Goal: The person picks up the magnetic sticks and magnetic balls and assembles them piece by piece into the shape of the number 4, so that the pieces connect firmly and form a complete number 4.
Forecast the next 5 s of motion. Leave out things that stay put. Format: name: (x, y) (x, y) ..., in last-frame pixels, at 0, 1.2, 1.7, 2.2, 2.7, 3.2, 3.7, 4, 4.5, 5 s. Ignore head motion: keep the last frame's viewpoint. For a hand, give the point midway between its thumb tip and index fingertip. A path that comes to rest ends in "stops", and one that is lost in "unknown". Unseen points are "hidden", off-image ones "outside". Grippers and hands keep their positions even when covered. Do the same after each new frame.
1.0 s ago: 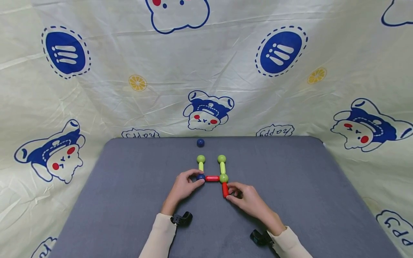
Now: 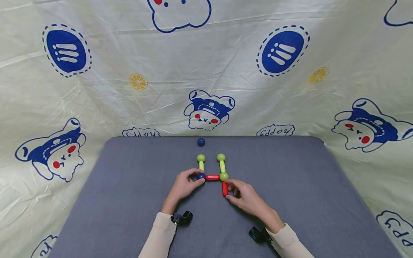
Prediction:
left hand: (211, 176) (211, 174) (211, 174) (211, 174) (208, 169) (203, 153) (204, 146) (205, 144) (208, 141) (205, 144)
right hand: (232, 188) (233, 178) (231, 174) stops

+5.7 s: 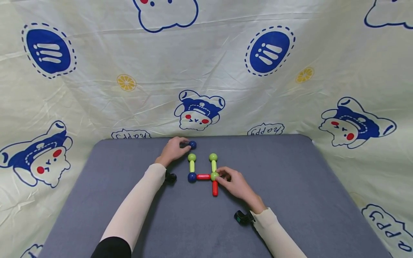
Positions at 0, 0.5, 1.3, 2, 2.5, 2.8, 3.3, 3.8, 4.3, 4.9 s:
blue magnetic ball: (192, 145) (191, 147) (184, 150) (184, 166) (202, 180) (207, 189) (210, 198) (212, 199) (214, 199) (217, 200)
left hand: (198, 144) (198, 145) (193, 148) (192, 163) (209, 180) (214, 189) (219, 196) (222, 198) (224, 198) (226, 198)

